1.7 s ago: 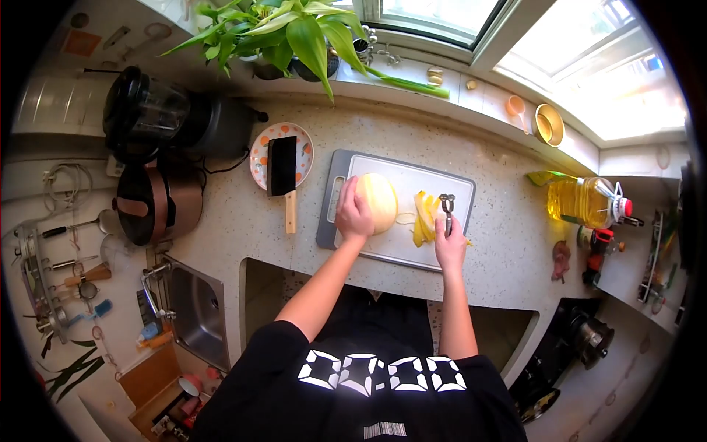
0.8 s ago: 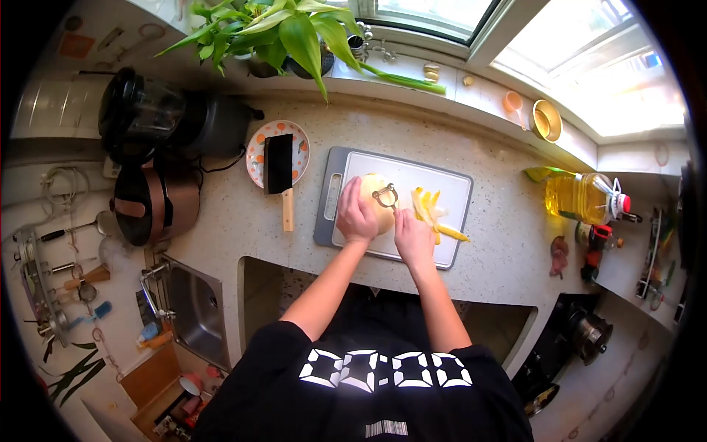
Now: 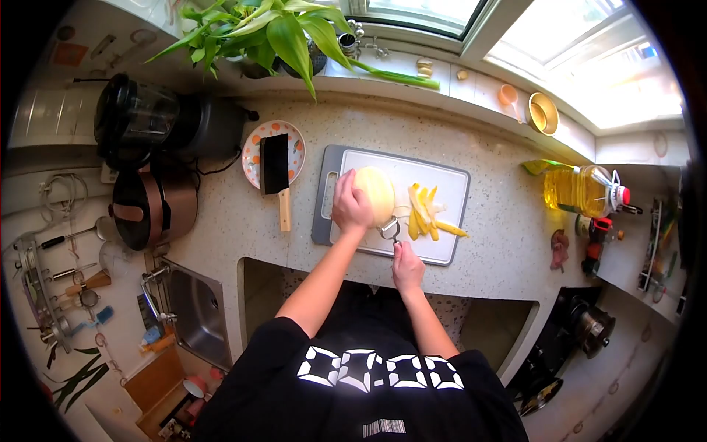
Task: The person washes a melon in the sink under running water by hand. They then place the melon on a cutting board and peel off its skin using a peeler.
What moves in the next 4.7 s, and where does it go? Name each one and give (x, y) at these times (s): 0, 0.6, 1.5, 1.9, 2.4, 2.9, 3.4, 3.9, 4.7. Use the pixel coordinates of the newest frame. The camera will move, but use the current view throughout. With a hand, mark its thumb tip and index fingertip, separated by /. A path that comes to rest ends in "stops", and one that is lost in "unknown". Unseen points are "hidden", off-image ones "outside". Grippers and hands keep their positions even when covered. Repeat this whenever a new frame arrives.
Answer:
yellow melon: (371, 196) (369, 193) (369, 196) (361, 203) (359, 203) (358, 204) (361, 198) (361, 196) (353, 194)
metal peeler: (392, 234) (441, 219) (443, 232) (426, 216) (375, 180) (377, 191) (385, 215) (381, 227) (388, 187)
left hand: (354, 187)/(353, 171) (349, 183)/(349, 170) (359, 183)/(349, 170) (363, 194)/(349, 172) (357, 194)/(346, 175) (357, 194)/(347, 178) (354, 183)/(346, 171) (353, 179)/(345, 170) (333, 177)/(331, 171)
right hand: (395, 244)/(399, 249) (426, 223)/(422, 226) (441, 244)/(445, 244) (425, 229)/(426, 228) (385, 185)/(388, 193) (384, 201)/(387, 210) (387, 225)/(390, 233) (378, 237)/(382, 243) (372, 203)/(381, 196)

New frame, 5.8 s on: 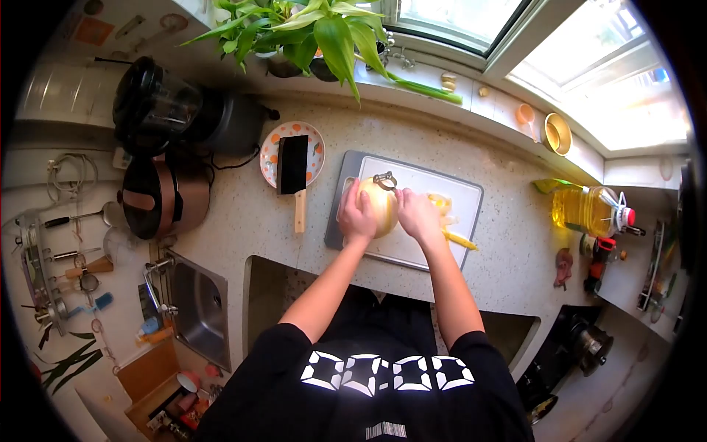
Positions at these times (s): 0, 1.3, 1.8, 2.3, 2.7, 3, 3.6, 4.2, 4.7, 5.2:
metal peeler: (390, 186) (402, 246) (421, 193) (415, 188) (448, 207) (395, 181) (394, 202) (396, 231) (415, 211) (437, 195)
right hand: (398, 192)/(405, 201) (396, 256)/(400, 258) (402, 206)/(404, 207) (399, 199)/(399, 200) (436, 217)/(445, 220) (406, 192)/(409, 198) (398, 213)/(405, 223) (395, 243)/(402, 248) (393, 229)/(408, 224) (421, 208)/(426, 211)

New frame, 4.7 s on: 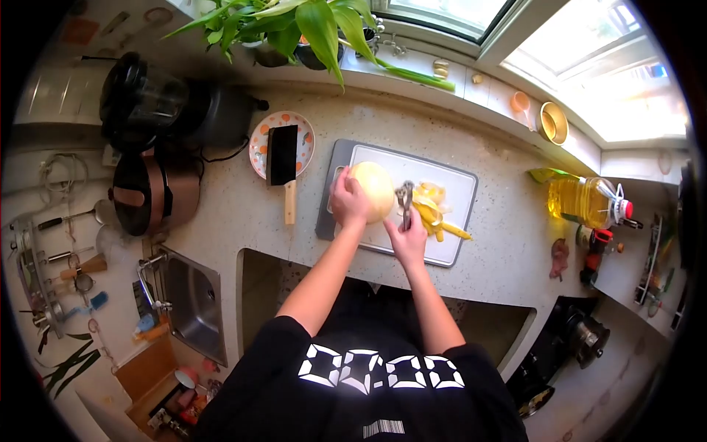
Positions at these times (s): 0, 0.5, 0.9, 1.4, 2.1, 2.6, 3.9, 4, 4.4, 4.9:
metal peeler: (407, 200) (429, 184) (390, 180) (378, 192) (385, 207) (390, 217) (433, 195) (449, 202) (459, 211) (435, 201)
left hand: (348, 176)/(346, 167) (345, 175)/(344, 166) (349, 175)/(349, 165) (348, 177)/(350, 166) (354, 175)/(353, 165) (359, 174)/(359, 168) (348, 172)/(350, 169) (348, 172)/(350, 169) (376, 186)/(355, 170) (364, 190)/(355, 166)
right hand: (384, 219)/(400, 213) (414, 198)/(419, 200) (402, 191)/(402, 195) (383, 206)/(393, 214) (388, 222)/(395, 230) (390, 232)/(396, 238) (415, 203)/(418, 206) (432, 210)/(436, 212) (449, 222)/(453, 234) (438, 213)/(433, 215)

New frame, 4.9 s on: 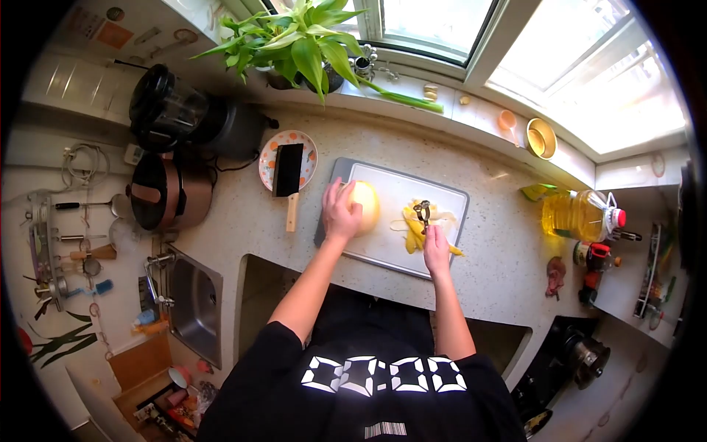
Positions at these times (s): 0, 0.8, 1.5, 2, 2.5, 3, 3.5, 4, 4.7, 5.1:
yellow melon: (357, 208) (358, 202) (367, 206) stops
metal peeler: (424, 215) (385, 196) (388, 192) (388, 195) (391, 211) (389, 228) (386, 238) (399, 198) (422, 206) (381, 190)
left hand: (357, 202)/(350, 180) (362, 195)/(350, 177) (370, 199)/(364, 183) (368, 199)/(364, 184) (363, 190)/(359, 179) (360, 188)/(355, 179) (359, 187)/(355, 179) (354, 189)/(350, 180) stops
right hand: (426, 227)/(423, 229) (393, 200)/(388, 214) (395, 196)/(395, 207) (394, 204)/(393, 212) (394, 221)/(394, 230) (388, 238)/(390, 245) (385, 248)/(387, 255) (383, 212)/(396, 205) (426, 217)/(425, 218) (388, 196)/(394, 208)

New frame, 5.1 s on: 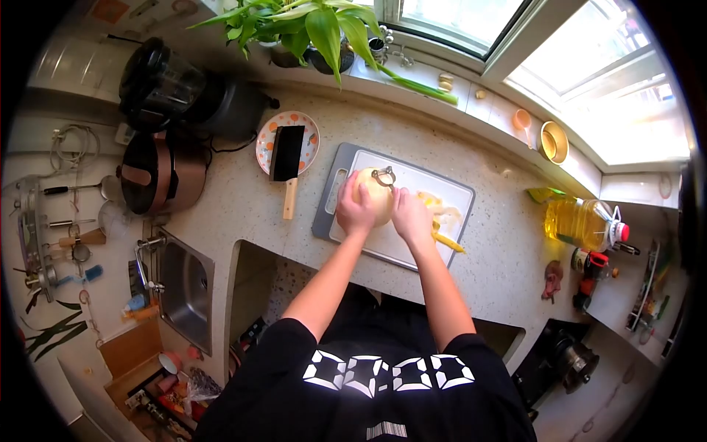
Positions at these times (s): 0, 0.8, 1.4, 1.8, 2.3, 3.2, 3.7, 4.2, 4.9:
metal peeler: (388, 181) (392, 229) (404, 186) (419, 193) (420, 193) (386, 187) (392, 209) (399, 241) (423, 197)
right hand: (395, 188)/(399, 200) (394, 241)/(399, 247) (386, 203)/(400, 196) (398, 202)/(400, 204) (400, 202)/(400, 204) (394, 197)/(402, 209) (395, 223)/(401, 233) (396, 253)/(402, 257) (402, 207)/(404, 205)

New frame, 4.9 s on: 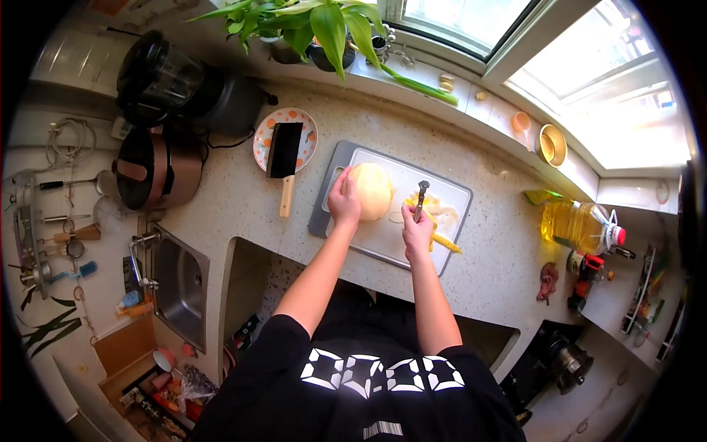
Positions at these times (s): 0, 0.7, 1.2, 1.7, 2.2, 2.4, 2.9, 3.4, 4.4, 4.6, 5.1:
metal peeler: (421, 197) (427, 197) (425, 197) (407, 189) (392, 183) (390, 187) (388, 188) (390, 192) (392, 205) stops
left hand: (347, 177)/(349, 167) (347, 176)/(347, 167) (390, 198)/(369, 171) (381, 198)/(365, 167) (380, 201)/(369, 176) (379, 201)/(368, 177) (373, 198)/(362, 175) (374, 200)/(365, 176) (367, 188)/(353, 178) (363, 187)/(352, 180) (367, 187)/(362, 172)
right hand: (400, 206)/(402, 205) (407, 208)/(410, 207) (427, 208)/(420, 213) (411, 201)/(403, 208) (403, 192)/(399, 203) (400, 195)/(396, 208) (394, 200)/(390, 207) (394, 205)/(390, 213) (397, 217)/(394, 223) (398, 220)/(394, 226) (400, 218)/(400, 225)

